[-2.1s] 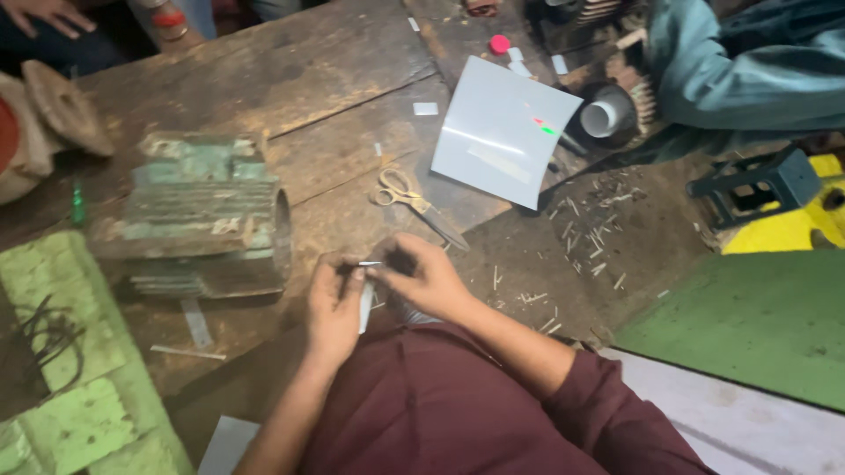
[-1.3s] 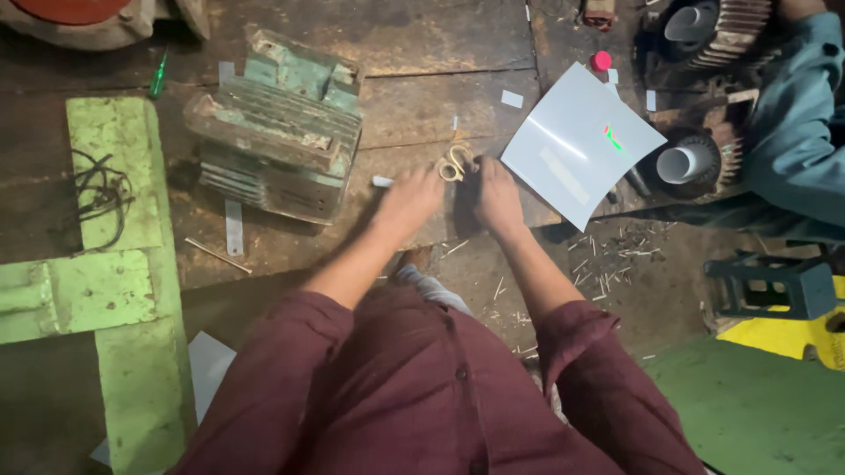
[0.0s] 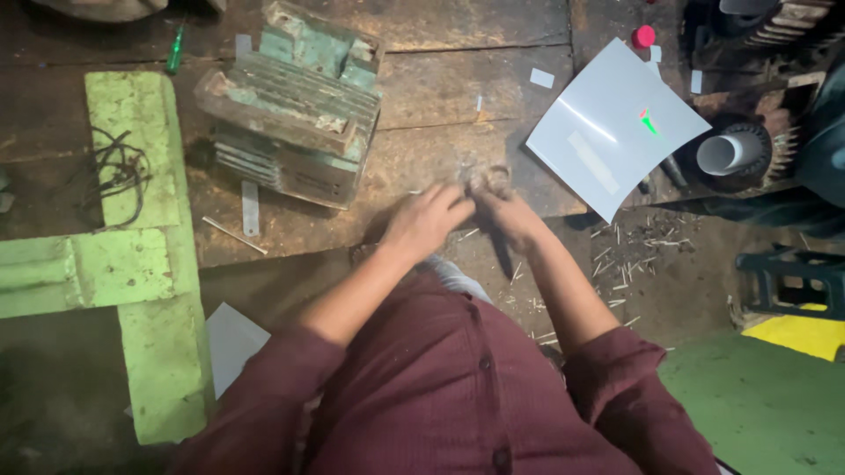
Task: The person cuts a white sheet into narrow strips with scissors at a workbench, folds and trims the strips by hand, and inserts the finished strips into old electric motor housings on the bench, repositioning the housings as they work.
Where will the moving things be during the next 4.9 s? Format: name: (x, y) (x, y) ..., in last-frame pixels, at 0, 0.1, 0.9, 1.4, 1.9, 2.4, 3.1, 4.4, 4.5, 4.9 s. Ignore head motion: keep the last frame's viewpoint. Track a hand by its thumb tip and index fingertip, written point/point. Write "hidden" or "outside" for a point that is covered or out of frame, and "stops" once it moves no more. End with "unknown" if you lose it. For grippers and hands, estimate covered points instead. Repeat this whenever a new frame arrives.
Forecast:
brass-handled scissors: (496, 211) (494, 214) (491, 177) (476, 165) (473, 163) (503, 158) stops
narrow white strip: (445, 192) (447, 194) (417, 169) (426, 171) (415, 170) (435, 165) (378, 217) (362, 173) (358, 172) hidden
left hand: (451, 220)/(469, 206) (458, 240)/(475, 230) (452, 194)/(454, 185) (443, 211)/(451, 180) (442, 218)/(449, 196) (425, 172)/(415, 160) (354, 227)/(349, 217) (260, 237)/(247, 226) (240, 226)/(224, 219) (186, 143)/(185, 135)
right hand: (473, 185)/(469, 190) (470, 192)/(464, 191) (483, 177)/(494, 162) (469, 174)/(474, 158) (479, 167)/(471, 145) (454, 197)/(464, 151) (388, 224)/(381, 198) (360, 183)/(362, 165) (362, 184)/(362, 167) (354, 181)/(361, 165)

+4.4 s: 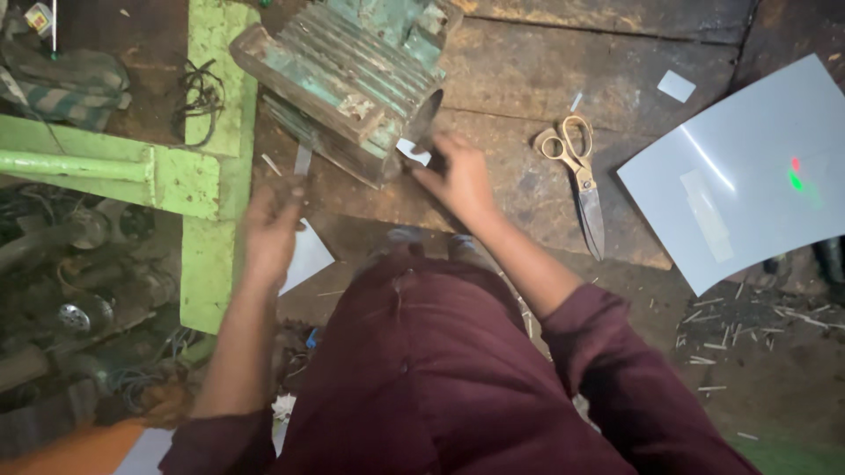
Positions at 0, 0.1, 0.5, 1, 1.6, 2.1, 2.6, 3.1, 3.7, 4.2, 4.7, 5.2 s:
narrow white strip: (706, 215) (706, 215) (706, 215) (706, 215) (706, 215) (693, 209) (463, 244) (392, 294) (364, 250) (386, 235) (381, 245) (378, 220)
left hand: (297, 191)/(293, 175) (282, 175)/(275, 163) (249, 85)/(262, 73) (250, 74)/(274, 59) (246, 81)/(260, 54) (245, 119)/(232, 108) (444, 239)/(452, 214) (417, 241)/(427, 227) (386, 232)/(391, 222) (401, 225)/(404, 212) (397, 238)/(397, 224) (394, 223)/(386, 184)
right hand: (408, 162)/(416, 144) (410, 163)/(416, 145) (403, 158)/(414, 144) (403, 177)/(396, 153) (594, 168)/(609, 149) (686, 184)/(715, 172) (476, 238)/(481, 219) (438, 276)/(436, 256) (406, 258)/(405, 245) (419, 240)/(425, 235) (419, 248)/(423, 237) (443, 233)/(452, 212)

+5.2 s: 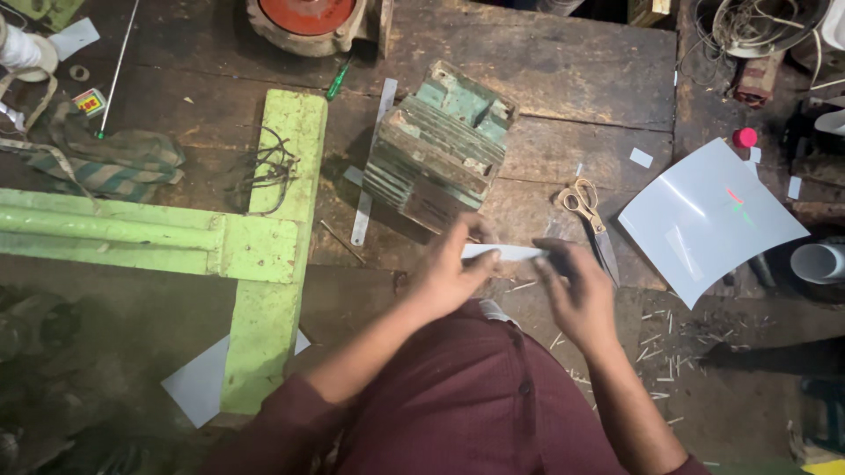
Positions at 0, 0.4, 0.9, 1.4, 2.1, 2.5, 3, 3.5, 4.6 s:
brass-handled scissors: (594, 222) (594, 222) (594, 222) (594, 222) (594, 222) (594, 222) (594, 222) (565, 233) (567, 265)
narrow white strip: (502, 252) (516, 265) (542, 254) (530, 265) (557, 263) (572, 255) (593, 219) (514, 218) (530, 217)
left hand: (496, 259)/(487, 228) (506, 248)/(506, 239) (518, 267)/(525, 245) (515, 265)/(525, 254) (543, 265)/(539, 252) (557, 257)/(553, 248) (577, 222)/(579, 211) (519, 259)/(531, 237) (534, 263)/(556, 256)
right hand: (537, 264)/(542, 246) (538, 265)/(544, 247) (542, 262)/(555, 245) (533, 282)/(538, 268) (557, 271)/(560, 263) (565, 263)/(568, 261) (587, 228)/(590, 227) (562, 240)/(569, 227) (553, 242)/(546, 247)

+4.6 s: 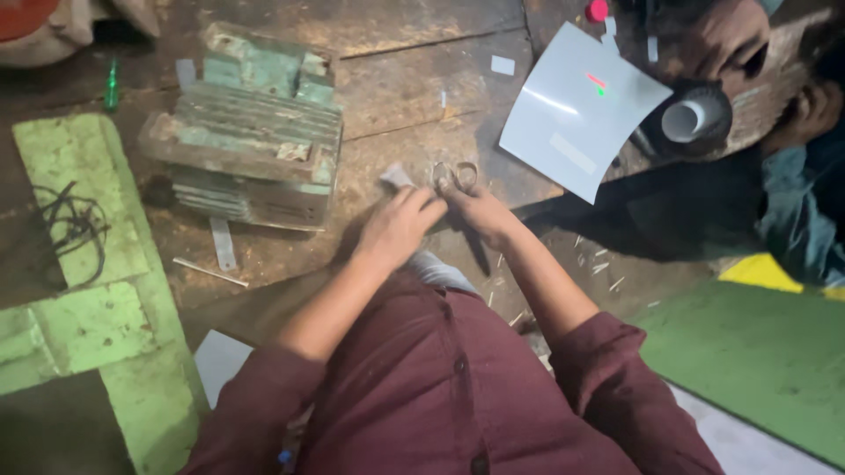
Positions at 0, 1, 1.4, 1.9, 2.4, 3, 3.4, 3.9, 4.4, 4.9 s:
brass-handled scissors: (465, 205) (456, 176) (449, 172) (434, 167) (474, 151) stops
narrow white strip: (397, 178) (384, 169) (394, 167) (384, 168) (413, 173) (339, 192) (333, 194) (328, 195) (327, 194) hidden
left hand: (425, 220)/(444, 205) (415, 197)/(418, 186) (415, 209)/(431, 179) (404, 207)/(421, 185) (395, 182)/(393, 168) (296, 266)/(283, 253) (275, 281)/(269, 268) (264, 273)/(257, 264) (178, 236)/(180, 232) (141, 175)/(147, 160)
right hand: (442, 186)/(440, 192) (452, 177)/(457, 155) (442, 169)/(442, 153) (439, 167)/(431, 152) (420, 199)/(422, 157) (335, 201)/(335, 183) (320, 199)/(319, 179) (331, 201)/(333, 180) (334, 203)/(334, 192) (319, 206)/(329, 190)

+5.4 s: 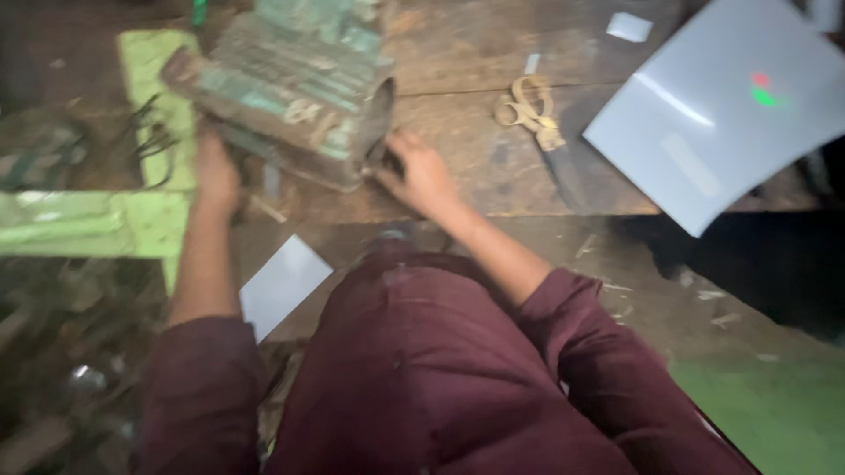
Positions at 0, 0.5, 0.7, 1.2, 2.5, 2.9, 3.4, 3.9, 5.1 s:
narrow white strip: (691, 165) (676, 152) (676, 158) (668, 158) (433, 280) (424, 317) (406, 340) (381, 283) (434, 248)
left hand: (211, 109)/(205, 92) (199, 113)/(203, 93) (195, 120)/(198, 104) (322, 232)/(323, 212) (445, 214)/(447, 197) (421, 230)/(425, 220) (415, 259)/(419, 248) (401, 246)/(394, 219) (450, 230)/(450, 217)
right hand: (377, 173)/(385, 141) (661, 151)/(690, 129) (659, 153)/(687, 135) (669, 154)/(666, 120) (470, 225)/(469, 210) (448, 263)/(448, 243) (429, 286)/(437, 272) (433, 267)/(438, 241) (473, 239)/(475, 230)

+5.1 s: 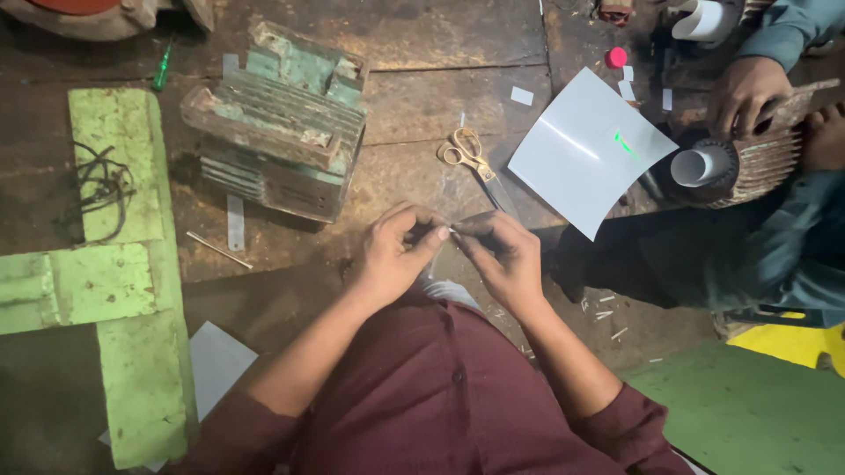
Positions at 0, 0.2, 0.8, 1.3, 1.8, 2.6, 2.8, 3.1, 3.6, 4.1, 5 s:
brass-handled scissors: (482, 170) (482, 170) (482, 170) (482, 170) (475, 173) (453, 193) (455, 179) (480, 220) (502, 221) (467, 187) (453, 191)
narrow white strip: (450, 231) (457, 231) (457, 219) (457, 209) (408, 184) (411, 184) (407, 183) (427, 186) (457, 221) (410, 185) (407, 185)
left hand: (442, 232)/(438, 224) (451, 230)/(450, 222) (446, 186)/(442, 176) (446, 209)/(442, 200) (435, 217)/(435, 205) (432, 224)/(434, 199) (433, 218)/(438, 198) (440, 232)/(458, 223) (455, 205)/(452, 202) (432, 223)/(434, 207) (430, 227)/(433, 205)
right hand: (460, 239)/(462, 231) (461, 240)/(463, 234) (471, 171)/(480, 144) (465, 214)/(467, 205) (472, 180)/(480, 155) (464, 202)/(454, 179) (451, 189)/(460, 177) (462, 202)/(458, 213) (469, 212)/(473, 201) (457, 188)/(467, 177) (459, 197)/(453, 181)

